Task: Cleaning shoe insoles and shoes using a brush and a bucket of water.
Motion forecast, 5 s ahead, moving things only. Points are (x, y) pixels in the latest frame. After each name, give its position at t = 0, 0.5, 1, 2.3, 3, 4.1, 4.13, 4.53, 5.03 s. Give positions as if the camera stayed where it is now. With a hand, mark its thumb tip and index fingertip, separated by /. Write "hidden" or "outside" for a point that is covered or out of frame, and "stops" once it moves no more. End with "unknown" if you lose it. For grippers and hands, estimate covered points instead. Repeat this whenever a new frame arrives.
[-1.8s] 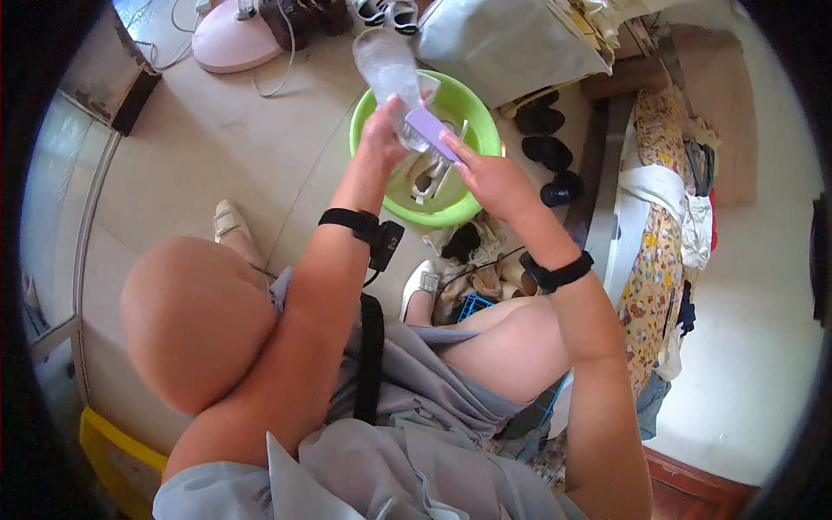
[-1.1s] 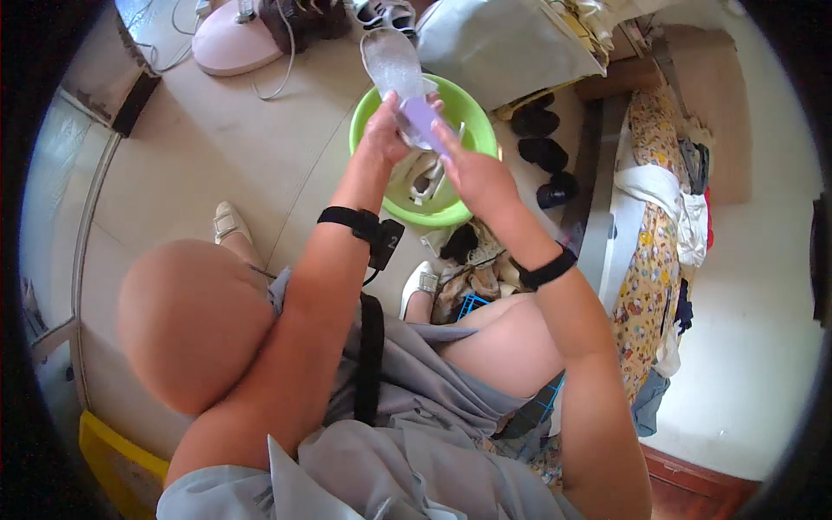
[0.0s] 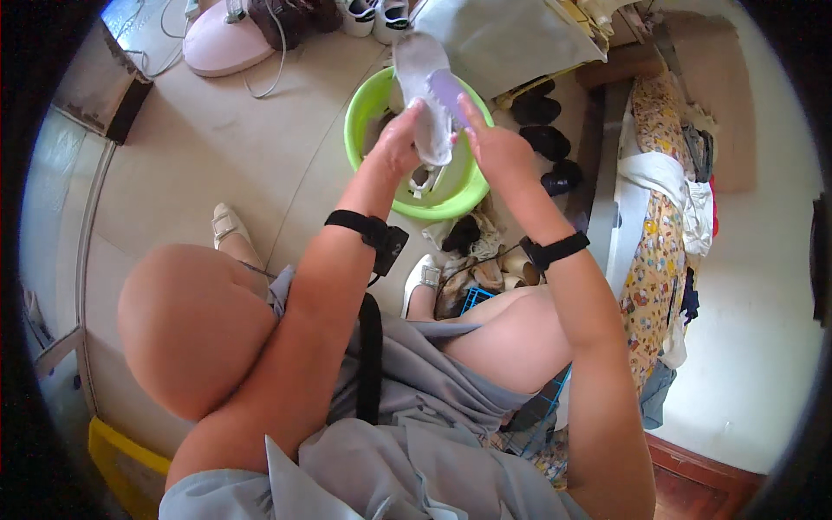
white shoe insole: (426, 97) (371, 76) (393, 87) (497, 115) (489, 119) (506, 113) (509, 109) (503, 110) (499, 116)
purple scrub brush: (463, 113) (426, 154) (473, 117) (525, 126) (517, 126) (532, 121) (535, 119) (535, 120) (534, 126)
left hand: (417, 99)/(441, 103) (364, 77)/(391, 71) (388, 90)/(413, 86) (435, 105)/(454, 138) (430, 113)/(440, 134) (423, 111)/(429, 129) (420, 110)/(429, 128) (475, 130)/(469, 131) (437, 111)/(444, 135)
right hand: (470, 139)/(462, 100) (439, 174)/(422, 137) (485, 141)/(481, 109) (503, 117)/(507, 114) (493, 120)/(500, 115) (504, 118)/(510, 112) (510, 116)/(516, 111) (510, 114)/(517, 111) (501, 118)/(508, 114)

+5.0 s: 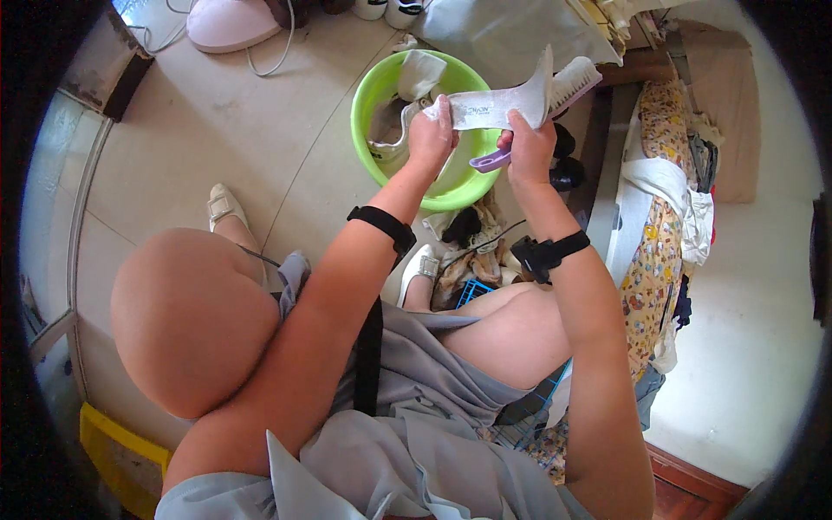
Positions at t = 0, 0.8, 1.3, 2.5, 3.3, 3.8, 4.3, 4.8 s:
white shoe insole: (504, 107) (505, 99) (496, 105) (499, 105) (466, 76) (506, 90) (513, 120) (466, 87)
purple scrub brush: (541, 120) (541, 114) (512, 129) (506, 139) (487, 132) (516, 122) (563, 112) (501, 117)
left hand: (441, 97)/(446, 123) (448, 99)/(453, 115) (435, 93)/(451, 96) (476, 108)/(471, 119) (459, 98)/(454, 117) (484, 115)/(476, 121) (500, 130)/(492, 139) (468, 109)/(467, 104)
right hand: (508, 109)/(515, 105) (512, 105)/(517, 104) (490, 116)/(493, 116) (492, 120)/(491, 122) (468, 123)/(469, 125) (491, 110)/(490, 103) (550, 91)/(543, 91) (478, 120)/(475, 112)

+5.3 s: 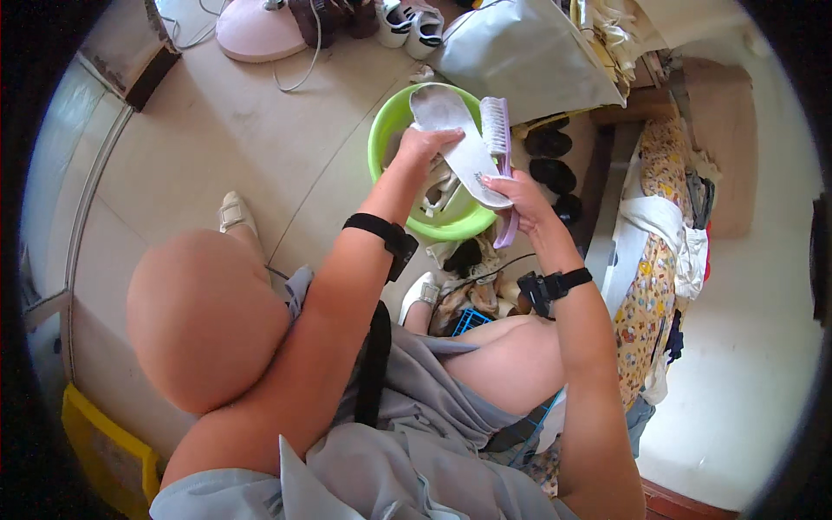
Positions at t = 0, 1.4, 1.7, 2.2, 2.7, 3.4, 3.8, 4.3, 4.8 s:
white shoe insole: (463, 147) (495, 190) (494, 186) (504, 200) (501, 194) (507, 177) (513, 175) (464, 174) (491, 177)
purple scrub brush: (502, 170) (537, 190) (539, 188) (542, 188) (557, 186) (557, 185) (541, 175) (485, 164) (531, 154)
left hand: (463, 132)/(457, 126) (473, 146)/(457, 151) (456, 129)/(450, 143) (504, 175)/(478, 172) (469, 152)/(450, 156) (462, 140)/(465, 146) (478, 146)/(486, 155) (466, 138)/(484, 147) (493, 191)/(504, 166)
right hand: (489, 179)/(481, 174) (525, 214)/(515, 199) (529, 210)/(519, 196) (533, 212)/(522, 198) (546, 210)/(543, 199) (548, 201)/(539, 190) (529, 192)/(534, 180) (482, 179)/(481, 165) (522, 162)/(527, 133)

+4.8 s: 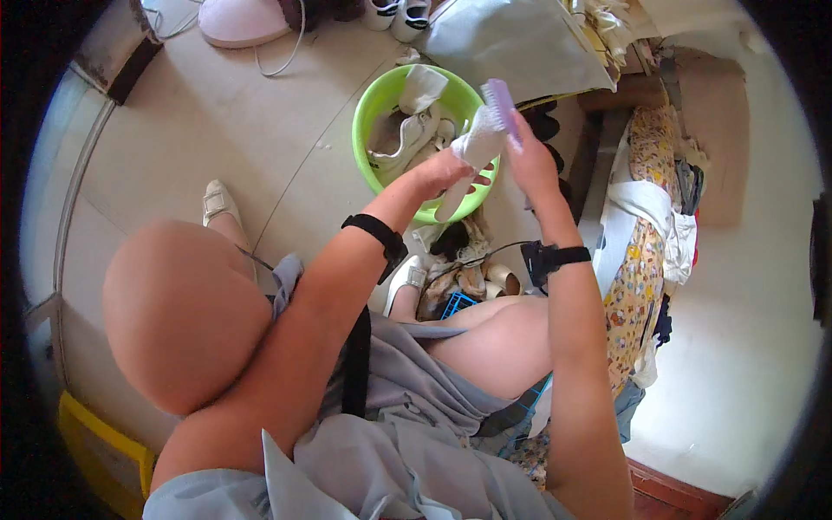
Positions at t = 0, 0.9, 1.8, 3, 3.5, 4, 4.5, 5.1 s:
white shoe insole: (473, 159) (440, 151) (456, 145) (426, 91) (402, 100) (444, 104) (441, 106) (449, 90)
purple scrub brush: (514, 135) (459, 151) (498, 137) (448, 142) (434, 149) (507, 136) (464, 140) (462, 126)
left hand: (475, 173)/(487, 148) (450, 171)/(464, 148) (452, 127)/(471, 130) (411, 96)/(442, 92) (395, 96)/(414, 89) (458, 118)/(459, 112) (435, 106)/(455, 112) (443, 105)/(466, 105)
right hand: (505, 143)/(510, 114) (473, 165)/(468, 131) (492, 146)/(504, 114) (456, 166)/(454, 125) (444, 176)/(444, 130) (488, 141)/(494, 136) (463, 153)/(471, 135) (464, 151)/(466, 114)

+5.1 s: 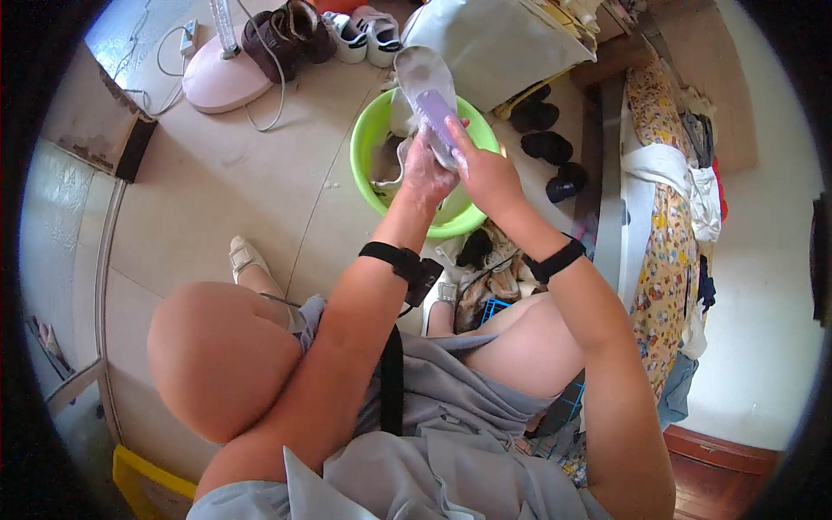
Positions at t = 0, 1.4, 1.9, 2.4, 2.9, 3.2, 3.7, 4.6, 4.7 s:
white shoe insole: (432, 104) (421, 113) (396, 119) (420, 119) (487, 120) (509, 122) (500, 124) (506, 128) (506, 127)
purple scrub brush: (452, 136) (452, 143) (449, 162) (486, 139) (509, 132) (526, 141) (514, 146) stops
left hand: (430, 120)/(453, 115) (435, 128)/(452, 120) (413, 135)/(425, 128) (449, 142)/(452, 142) (491, 183)/(489, 174) (491, 174)/(482, 154) (451, 144)/(454, 162) (450, 144)/(459, 162) (440, 141)/(456, 162)
right hand: (461, 161)/(452, 124) (464, 163)/(448, 126) (450, 174)/(443, 137) (482, 141)/(490, 121) (492, 134)/(491, 129) (504, 138)/(512, 129) (491, 143)/(494, 135) (496, 141)/(502, 133) (494, 142)/(501, 133)

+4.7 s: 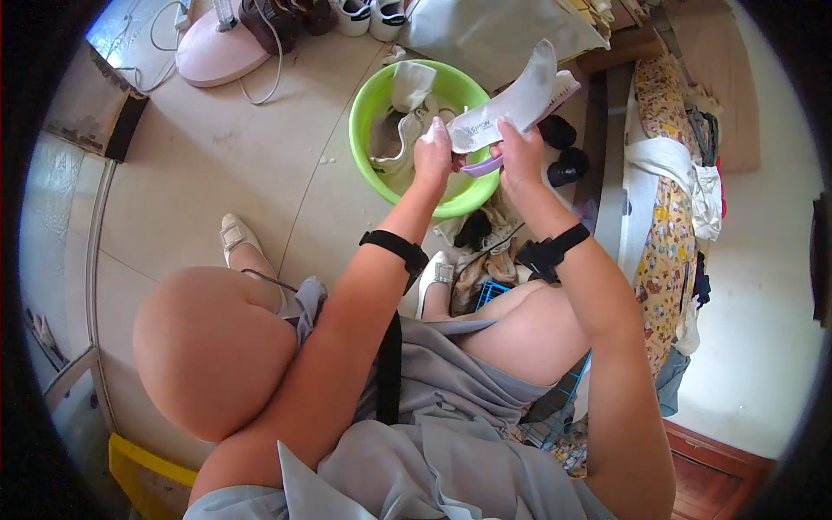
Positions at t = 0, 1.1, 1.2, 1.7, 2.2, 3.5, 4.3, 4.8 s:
white shoe insole: (512, 107) (519, 117) (521, 129) (529, 146) (465, 154) stops
purple scrub brush: (526, 127) (542, 125) (558, 119) (589, 116) (498, 122) (478, 122) (561, 186) (518, 212)
left hand: (441, 118)/(458, 140) (481, 151)/(480, 153) (483, 159)/(480, 162) (486, 180)/(480, 178) (469, 125)/(464, 128) (420, 167)/(419, 164) (409, 161)/(414, 155) (407, 160)/(409, 153)
right hand: (499, 121)/(506, 112) (520, 112)/(522, 107) (536, 111)/(539, 106) (565, 108)/(566, 109) (478, 133)/(480, 135) (478, 133)/(488, 128) (558, 186)/(555, 189) (517, 213)/(513, 213)

